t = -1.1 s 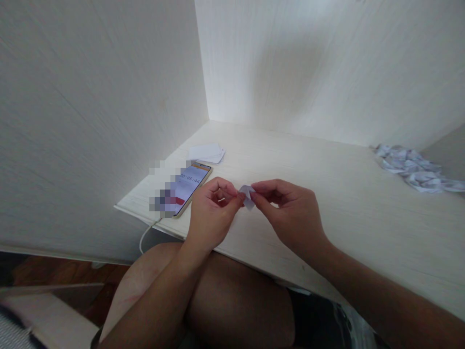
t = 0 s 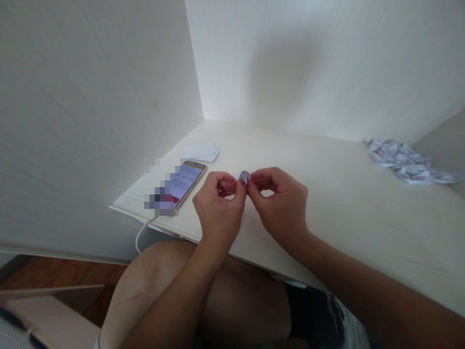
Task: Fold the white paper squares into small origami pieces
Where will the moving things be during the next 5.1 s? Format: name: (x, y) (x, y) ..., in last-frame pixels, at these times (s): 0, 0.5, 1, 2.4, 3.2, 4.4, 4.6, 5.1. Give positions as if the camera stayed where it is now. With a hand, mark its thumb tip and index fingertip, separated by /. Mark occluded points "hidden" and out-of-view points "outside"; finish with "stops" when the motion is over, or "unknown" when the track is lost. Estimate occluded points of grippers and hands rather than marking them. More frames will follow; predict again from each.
small folded white paper: (244, 178) (244, 179) (242, 179) (245, 195) (238, 188) (241, 187) (242, 188) (238, 196)
left hand: (243, 177)/(235, 182) (244, 178)/(236, 180) (242, 176)/(234, 184) (249, 203)/(248, 191) (242, 195)/(238, 185) (237, 194)/(237, 194) (238, 195)/(238, 196) (234, 201)/(236, 207)
right hand: (248, 179)/(248, 181) (247, 181)/(248, 180) (249, 182)/(247, 181) (253, 193)/(251, 191) (246, 193)/(242, 192) (246, 191)/(239, 194) (248, 192)/(243, 196) (246, 194)/(244, 202)

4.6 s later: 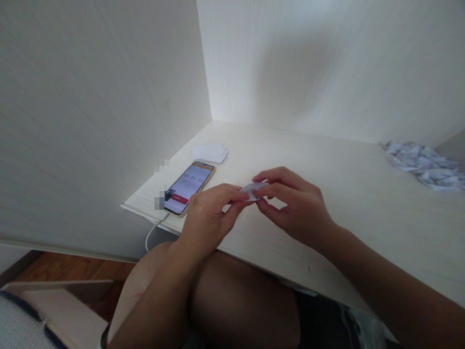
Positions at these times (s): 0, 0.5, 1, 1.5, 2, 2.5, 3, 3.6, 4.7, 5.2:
small folded white paper: (254, 191) (249, 200) (249, 197) (252, 186) (250, 194) (247, 208) (248, 197) (252, 188) (253, 227) (248, 204)
left hand: (250, 199)/(250, 200) (246, 204)/(248, 210) (246, 205)/(245, 209) (252, 198)/(252, 200) (254, 195)/(249, 198) (249, 206)/(245, 212) (246, 199)/(245, 204) (250, 199)/(248, 199) (250, 227)/(248, 235) (249, 208)/(250, 213)
right hand: (260, 196)/(255, 199) (258, 198)/(256, 206) (255, 200)/(253, 201) (261, 193)/(255, 193) (257, 196)/(255, 196) (254, 210)/(253, 216) (252, 201)/(253, 203) (258, 193)/(252, 195) (253, 219)/(252, 230) (251, 209)/(258, 216)

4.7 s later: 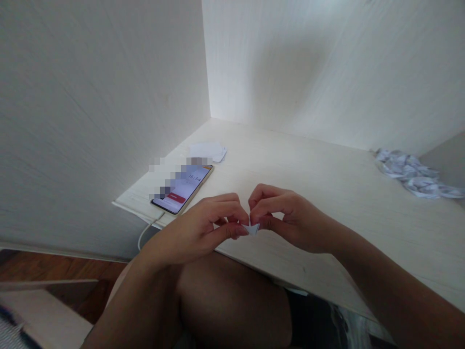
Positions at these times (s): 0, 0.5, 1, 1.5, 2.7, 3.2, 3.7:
small folded white paper: (253, 229) (249, 205) (251, 209) (254, 201) (251, 208) (254, 197) (256, 194)
left hand: (250, 228)/(247, 236) (251, 209)/(250, 215) (250, 213)/(253, 216) (254, 200)/(253, 205) (255, 206)/(249, 215) (257, 199)/(255, 206) (260, 201)/(255, 207)
right hand: (253, 221)/(252, 231) (253, 211)/(259, 218) (258, 211)/(257, 214) (257, 198)/(257, 205) (248, 208)/(256, 217) (259, 204)/(254, 200) (261, 196)/(260, 194)

